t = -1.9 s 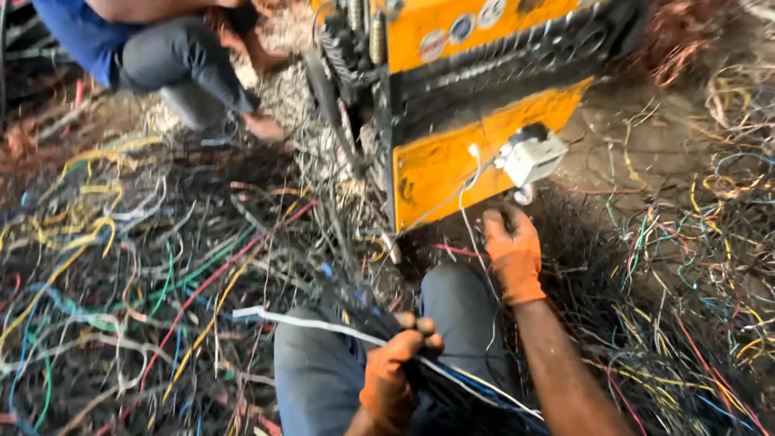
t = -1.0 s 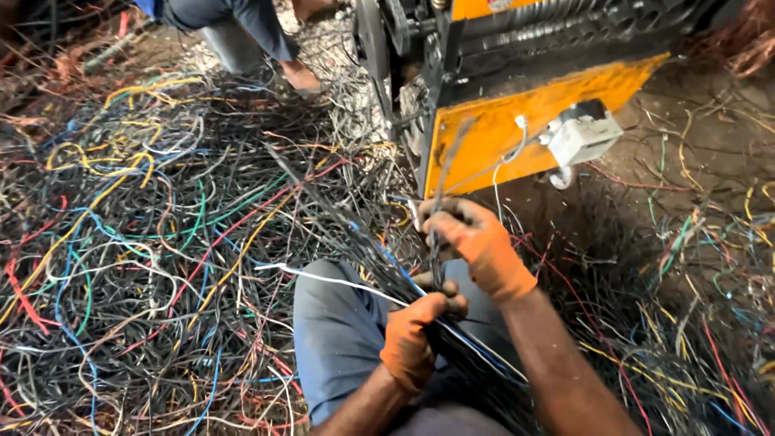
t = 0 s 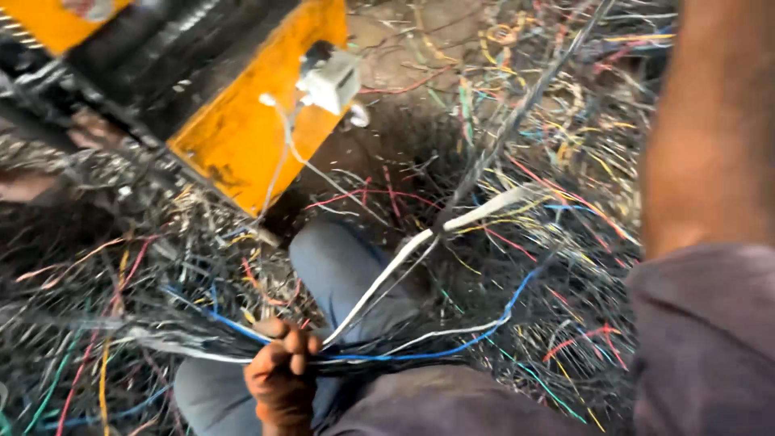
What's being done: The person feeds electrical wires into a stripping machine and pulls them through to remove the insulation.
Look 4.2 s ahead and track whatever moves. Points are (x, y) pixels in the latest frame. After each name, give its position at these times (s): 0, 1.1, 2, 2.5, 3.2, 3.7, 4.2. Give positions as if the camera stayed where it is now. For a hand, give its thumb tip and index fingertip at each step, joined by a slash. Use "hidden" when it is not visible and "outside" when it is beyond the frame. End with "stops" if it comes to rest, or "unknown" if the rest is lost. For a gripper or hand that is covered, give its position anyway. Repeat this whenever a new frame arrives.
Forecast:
bundle of mostly black wires: (303, 354) (282, 364) (284, 380) (282, 369) (295, 353) (294, 349) (285, 367)
long black wire strands: (515, 121) hidden (384, 244) (580, 179) (551, 245) hidden hidden
blue wire: (400, 357) (365, 365) (341, 378) (358, 368) (364, 356) (379, 350) (375, 357)
white wire: (406, 252) (375, 256) (347, 281) (413, 267) (473, 284) (428, 284) (408, 290)
left hand: (286, 345)/(283, 334) (252, 357)/(246, 348) (255, 375)/(250, 381) (251, 362)/(247, 346) (264, 357)/(260, 353) (265, 336)/(262, 330) (259, 350)/(253, 340)

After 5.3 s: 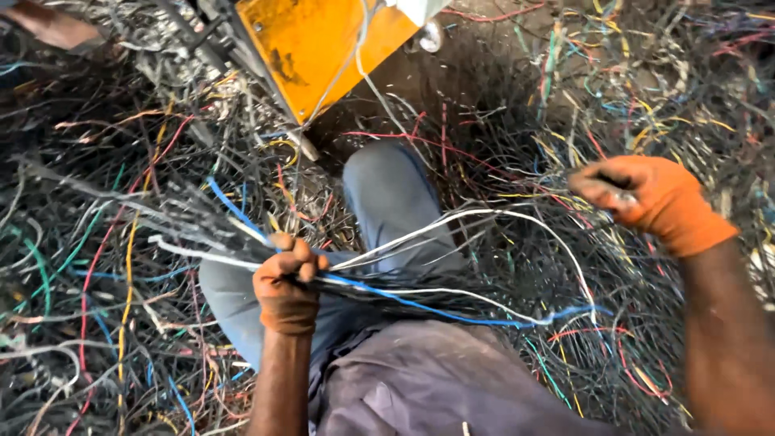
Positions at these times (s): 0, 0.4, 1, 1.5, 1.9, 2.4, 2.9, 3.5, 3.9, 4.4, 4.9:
bundle of mostly black wires: (317, 276) (335, 278) (320, 277) (331, 252) (336, 267) (349, 283) (354, 270) (348, 269) (361, 262) (347, 271) (346, 285)
blue wire: (394, 297) (369, 283) (296, 244) (287, 195) (344, 186) (358, 156) (370, 156) (385, 104) hidden hidden hidden
white wire: (454, 216) (473, 214) (440, 230) (456, 232) (412, 258) (428, 265) (435, 260) (424, 260) (413, 268) (416, 258) (419, 265)
black wire: hidden hidden hidden hidden hidden hidden hidden hidden (260, 152) (354, 105) (367, 44)
left hand: (295, 256)/(287, 241) (312, 258)/(317, 241) (319, 257)/(318, 231) (340, 243)/(351, 242) (342, 252)/(360, 260) (349, 268)/(347, 253) (363, 255)/(360, 242) (357, 254)/(355, 240) (382, 256)/(385, 243) (352, 252)/(348, 240) (352, 263)/(351, 257)
right hand: (582, 194)/(578, 177) (376, 274)/(359, 252) (328, 234)/(320, 218) (304, 210)/(308, 205) (339, 93)/(338, 111) (353, 15)/(348, 18) outside/(358, 2) (368, 39)/(349, 37) (244, 159)/(242, 158) (326, 26)/(328, 30) (356, 10)/(360, 17)

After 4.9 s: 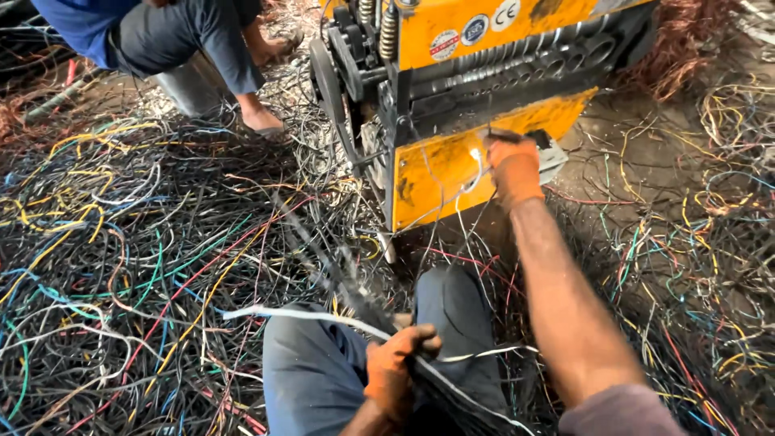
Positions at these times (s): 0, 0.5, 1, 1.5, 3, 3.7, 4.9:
bundle of mostly black wires: (406, 349) (382, 369) (380, 365) (392, 353) (409, 370) (436, 326) (432, 321)
white wire: (478, 355) (490, 365) (482, 358) (484, 340) (501, 387) (501, 357) (498, 349)
black wire: (484, 163) (487, 143) (480, 163) (491, 167) hidden hidden hidden
black wire: hidden hidden hidden hidden (471, 311) (485, 203) (488, 197)
left hand: (419, 330)/(417, 325) (398, 358)/(390, 345) (402, 355)/(399, 345) (409, 345)/(416, 339) (433, 367)/(445, 366) (455, 319)/(452, 303) (447, 311)/(453, 302)
right hand: (485, 139)/(485, 144) (481, 125)/(495, 125) (475, 118)/(476, 113) (492, 206)/(504, 193) (508, 302)/(483, 297) (505, 141)/(494, 142) (491, 172)/(485, 175)

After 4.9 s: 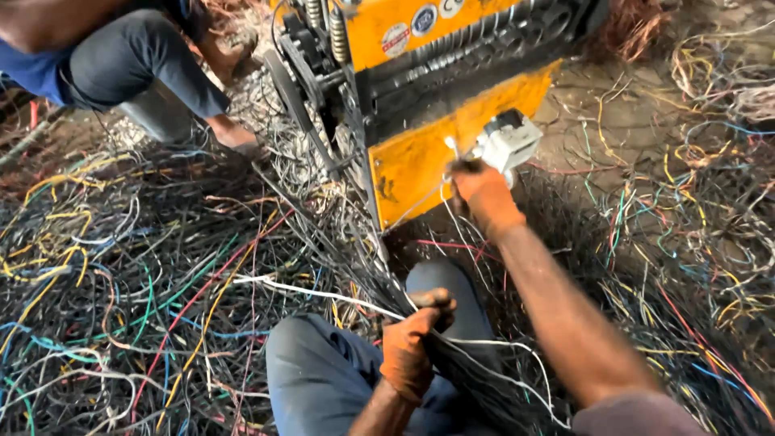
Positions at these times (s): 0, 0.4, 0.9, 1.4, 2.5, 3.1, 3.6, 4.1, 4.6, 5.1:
bundle of mostly black wires: (418, 325) (413, 325) (424, 326) (408, 338) (420, 319) (429, 313) (424, 327) (423, 328) (431, 330) (429, 319)
white wire: (484, 343) (477, 349) (474, 350) (463, 357) (458, 338) (449, 288) (443, 306) (437, 293) (438, 234) (443, 225)
black wire: (458, 194) (448, 131) hidden hidden hidden hidden hidden hidden hidden hidden
black wire: hidden hidden (395, 251) (449, 194) (440, 185) (451, 179) (451, 158) hidden hidden hidden
left hand: (430, 313)/(436, 302) (428, 315)/(426, 296) (446, 321)/(453, 314) (428, 317)/(432, 305) (438, 300)/(434, 288) (449, 294)/(448, 287) (443, 310)/(443, 300) (440, 310)/(444, 305) (446, 310)/(449, 301) (446, 304)/(448, 295)
right hand: (457, 170)/(452, 173) (456, 152)/(465, 135) (398, 247)/(393, 247) (463, 112)/(450, 122) (435, 147)/(426, 144) (436, 116)/(432, 124) (438, 156)/(439, 160) (430, 254)/(432, 259) (444, 143)/(432, 153) (420, 161)/(413, 161)

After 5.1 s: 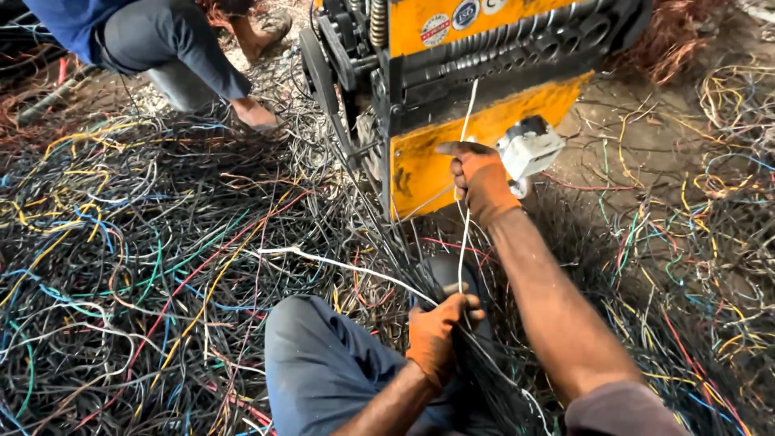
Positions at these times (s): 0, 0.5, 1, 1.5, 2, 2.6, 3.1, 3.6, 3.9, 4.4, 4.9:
black wire: hidden hidden hidden (420, 240) (485, 194) (467, 177) (484, 172) (479, 157) (483, 136) hidden hidden
black wire: hidden hidden hidden hidden hidden hidden hidden hidden hidden (408, 227) (481, 206)
left hand: (461, 297)/(463, 289) (458, 297)/(464, 290) (457, 294)/(460, 290) (464, 297)/(468, 292) (462, 301)/(464, 300) (462, 297)/(462, 284) (466, 295)/(467, 284) (466, 296)/(467, 285) (467, 294)/(468, 281) (472, 296)/(478, 300) (461, 306)/(463, 294)
right hand: (451, 150)/(442, 150) (478, 137)/(459, 137) (471, 122)/(456, 119) (430, 226)/(424, 228) (502, 121)/(491, 145) (463, 156)/(457, 155) (481, 141)/(474, 143) (479, 117)/(468, 118) (476, 138)/(472, 137) (408, 212)/(406, 211) (492, 144)/(487, 151)

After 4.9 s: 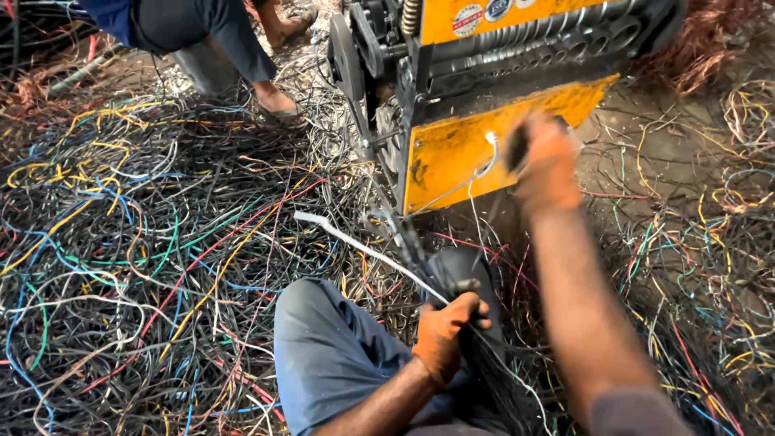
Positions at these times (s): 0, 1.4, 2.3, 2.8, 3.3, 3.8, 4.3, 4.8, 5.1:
bundle of mostly black wires: (453, 309) (456, 302) (460, 300) (458, 303) (459, 302) (450, 310) (462, 300) (462, 297) (465, 294)
black wire: (499, 200) (492, 165) (499, 148) (504, 135) hidden hidden hidden hidden hidden
black wire: hidden hidden hidden hidden hidden (444, 189) (502, 155) (500, 138) (496, 135)
left hand: (473, 297)/(474, 287) (474, 294)/(472, 280) (477, 289)/(476, 277) (476, 291)/(475, 276) (479, 293)/(484, 288) (470, 299)/(471, 292) (481, 291)/(478, 286) (483, 286)/(481, 283) (485, 284)/(485, 280)
right hand: (515, 139)/(509, 146) (488, 145)/(481, 144) (500, 119)/(496, 123) (499, 133)/(491, 132) (442, 187)/(437, 191) (441, 182)/(440, 184) (502, 149)/(496, 148) (500, 137)/(489, 133) (496, 128)/(491, 127)

